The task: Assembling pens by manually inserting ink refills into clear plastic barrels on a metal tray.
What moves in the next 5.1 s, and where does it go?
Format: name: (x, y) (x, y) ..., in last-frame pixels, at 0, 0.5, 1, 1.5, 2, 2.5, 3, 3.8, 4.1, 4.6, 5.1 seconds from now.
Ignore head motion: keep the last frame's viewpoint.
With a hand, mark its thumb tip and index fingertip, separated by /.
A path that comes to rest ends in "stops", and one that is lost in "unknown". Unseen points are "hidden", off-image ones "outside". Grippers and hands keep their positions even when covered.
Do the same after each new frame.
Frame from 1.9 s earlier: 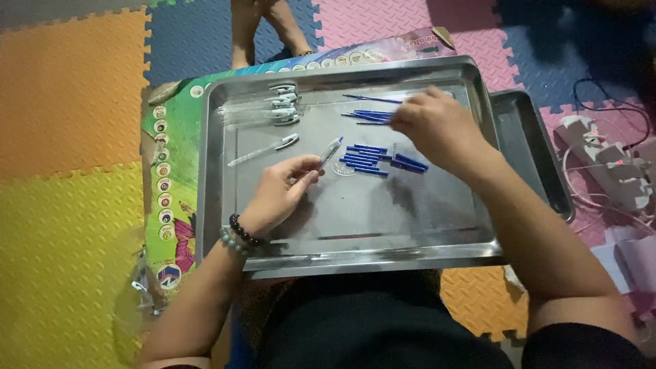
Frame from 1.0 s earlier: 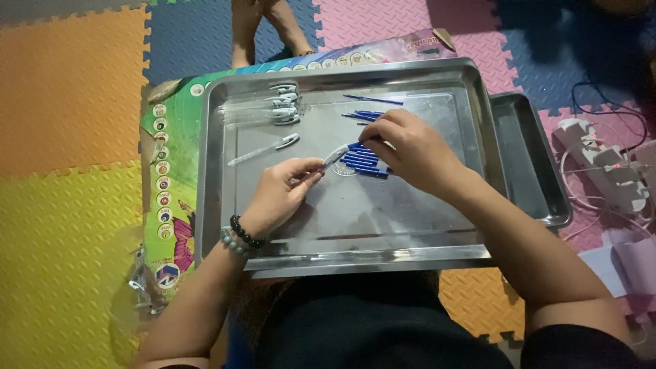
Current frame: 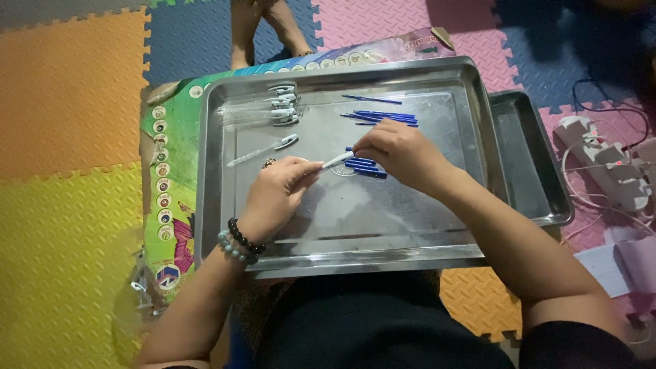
clear pen barrel with white clip: (322, 166) (319, 170) (116, 240) hidden hidden hidden hidden hidden hidden hidden hidden
clear pen barrel with white clip: (263, 151) (263, 151) (263, 151) (259, 152) (317, 167) (324, 173) (320, 170) (313, 162) (314, 163) (328, 176) (322, 171)
short blue pen plunger: (402, 172) (402, 172) (402, 172) (402, 172) (402, 172) (402, 172) (402, 172) (402, 172) (402, 172) (402, 172) (393, 161)
thin blue ink refill: hidden hidden hidden hidden hidden hidden (383, 123) (358, 128) (361, 129) (366, 143) hidden
left hand: (315, 175)/(322, 168) (311, 180)/(319, 170) (118, 257)/(116, 255) (240, 162)/(251, 145) (304, 184)/(321, 164) (314, 182)/(326, 166) (315, 179)/(323, 160) (306, 173)/(314, 157) (306, 174)/(315, 158) (320, 185)/(330, 169) (314, 178)/(322, 163)
right hand: (359, 153)/(358, 149) (353, 152)/(352, 150) (394, 141)/(389, 138) (394, 139)/(393, 134) (365, 141)/(365, 135) (359, 148)/(353, 146) (397, 120)/(393, 114) (387, 121)/(386, 117) (389, 118)/(388, 114) (384, 120)/(380, 124) (399, 167)/(402, 158)

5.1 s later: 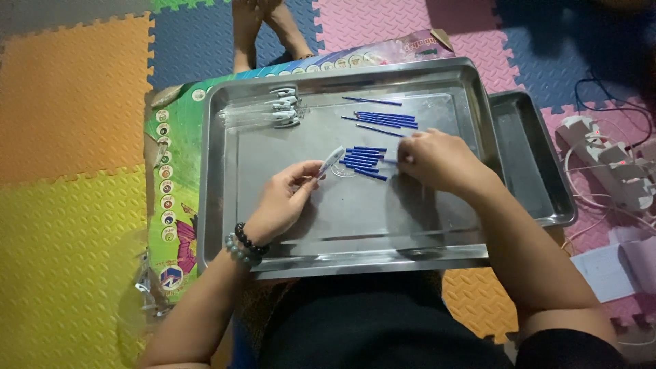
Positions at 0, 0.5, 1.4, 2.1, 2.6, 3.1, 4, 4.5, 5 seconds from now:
clear pen barrel with white clip: (322, 172) (326, 174) (325, 173) (327, 174) (330, 180) (331, 183) (328, 179) (327, 180) (112, 218)
short blue pen plunger: (393, 162) (362, 152) (380, 144) hidden hidden hidden hidden hidden hidden
left hand: (314, 179)/(323, 164) (317, 183)/(329, 167) (317, 184)/(328, 167) (319, 184)/(330, 168) (320, 189)/(334, 177) (322, 193)/(335, 179) (316, 191)/(329, 177) (317, 191)/(328, 178) (111, 237)/(108, 223)
right hand: (399, 167)/(402, 159) (379, 154)/(371, 145) (380, 148)/(375, 112) (368, 154)/(365, 149) (365, 162)/(363, 160) (366, 165)/(367, 165) (372, 158)/(369, 152) (361, 161)/(363, 163) (393, 120)/(393, 117)

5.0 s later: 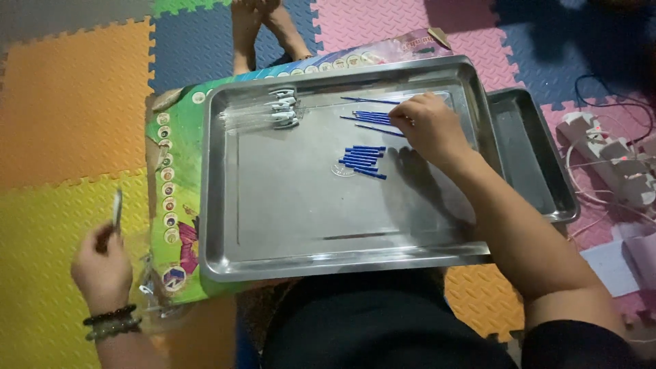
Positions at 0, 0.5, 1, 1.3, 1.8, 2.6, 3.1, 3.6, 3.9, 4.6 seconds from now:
clear pen barrel with white clip: hidden hidden hidden (267, 141) (314, 163) stops
thin blue ink refill: hidden hidden hidden hidden hidden (377, 129) (380, 132) (355, 136) (358, 136) (317, 152)
bunch of small metal springs: (302, 110) (297, 108) (321, 137) (334, 136) stops
left hand: (115, 240)/(112, 226) (136, 263)/(125, 248) (243, 140)/(258, 125) (257, 140)/(263, 132) (312, 171)/(319, 159) stops
right hand: (393, 120)/(393, 117) (305, 100)/(296, 96) (322, 136)/(322, 132) (353, 134)/(347, 128) (348, 143)/(343, 136) (392, 128)/(394, 124) (389, 134)/(392, 129) (368, 133)/(366, 128) (370, 130)/(368, 125) (383, 145)/(381, 141)

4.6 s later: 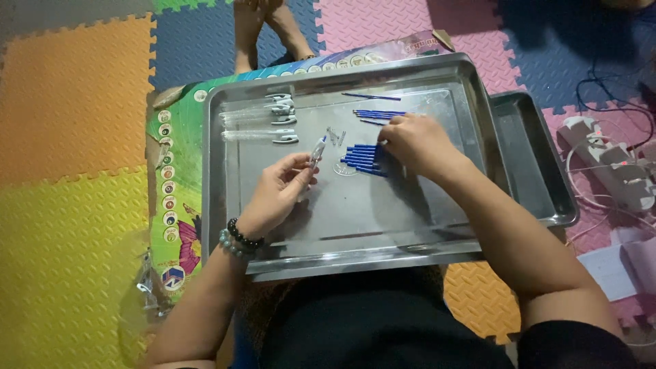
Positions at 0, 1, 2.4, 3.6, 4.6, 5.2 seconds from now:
clear pen barrel with white clip: (313, 162) (324, 174) (320, 171) (329, 178) (331, 179) (326, 175)
short blue pen plunger: hidden (350, 159) (351, 139) (360, 142) hidden hidden
left hand: (312, 171)/(317, 158) (323, 178)/(327, 164) (316, 177)/(322, 162) (323, 187)/(330, 168) (323, 193)/(332, 151) (321, 186)/(330, 158)
right hand: (384, 146)/(383, 141) (357, 178)/(330, 130) (360, 141)/(354, 134) (371, 126)/(368, 124) (355, 142)/(340, 140) (348, 150)/(342, 145)

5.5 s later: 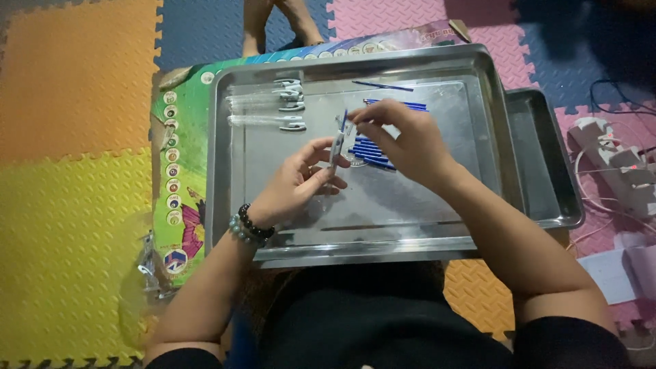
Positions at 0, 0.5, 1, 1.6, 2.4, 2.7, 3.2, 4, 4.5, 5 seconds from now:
clear pen barrel with white clip: (334, 160) (337, 174) (331, 184) (304, 181) (328, 171) (328, 171) (331, 170) (325, 163) (326, 163) (130, 184)
short blue pen plunger: hidden hidden (399, 105) (410, 100) (403, 97) (402, 97) (371, 126) (358, 132) hidden hidden
thin blue ink refill: (342, 127) (343, 144) (374, 116) (383, 114) (377, 111) (376, 111) hidden hidden hidden hidden
left hand: (330, 170)/(339, 141) (336, 174)/(345, 146) (332, 182)/(343, 143) (310, 171)/(322, 155) (330, 171)/(338, 158) (329, 172)/(336, 158) (333, 171)/(340, 158) (326, 166)/(334, 156) (325, 167)/(333, 158) (130, 197)/(127, 185)
right hand: (361, 125)/(357, 119) (351, 127)/(353, 116) (399, 79)/(406, 75) (408, 74)/(415, 73) (410, 71)/(421, 66) (410, 74)/(420, 68) (377, 108)/(378, 101) (371, 129)/(364, 123) (360, 143)/(354, 141) (378, 117)/(377, 115)

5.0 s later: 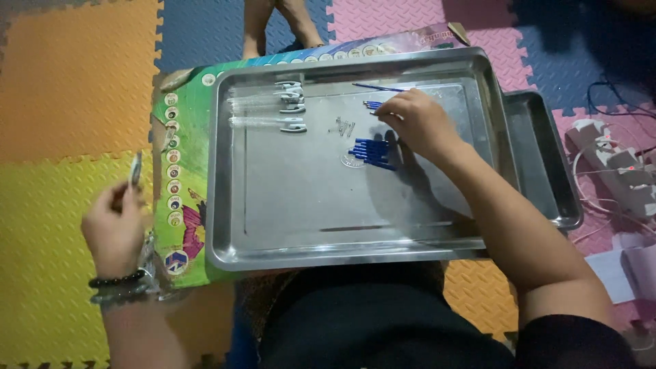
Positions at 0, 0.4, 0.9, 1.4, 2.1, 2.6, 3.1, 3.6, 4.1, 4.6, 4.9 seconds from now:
clear pen barrel with white clip: (269, 126) (269, 126) (270, 134) (305, 147) (329, 166) (331, 170) (325, 165) (324, 161) (327, 163) (324, 159) (320, 161)
clear pen barrel with white clip: (266, 121) (266, 121) (267, 128) (265, 140) stops
thin blue ink refill: (404, 122) (404, 122) (404, 122) (404, 122) (404, 122) (404, 122) (391, 119) (363, 125) (360, 133) hidden hidden
left hand: (134, 195)/(131, 184) (120, 173)/(112, 159) (278, 129)/(279, 124) (314, 149)/(316, 131) (333, 167)/(340, 148) (333, 170)/(339, 152) (329, 166)/(334, 144) (327, 163)/(330, 138) (330, 167)/(336, 142) (323, 161)/(322, 119) (320, 161)/(323, 122)
right hand: (380, 118)/(379, 115) (363, 129)/(358, 132) (358, 129)/(350, 125) (374, 122)/(373, 115) (354, 145)/(351, 141) (351, 151)/(344, 145) (403, 124)/(402, 121) (377, 123)/(372, 116) (375, 121)/(368, 119) (362, 123)/(356, 98) (379, 139)/(379, 134)

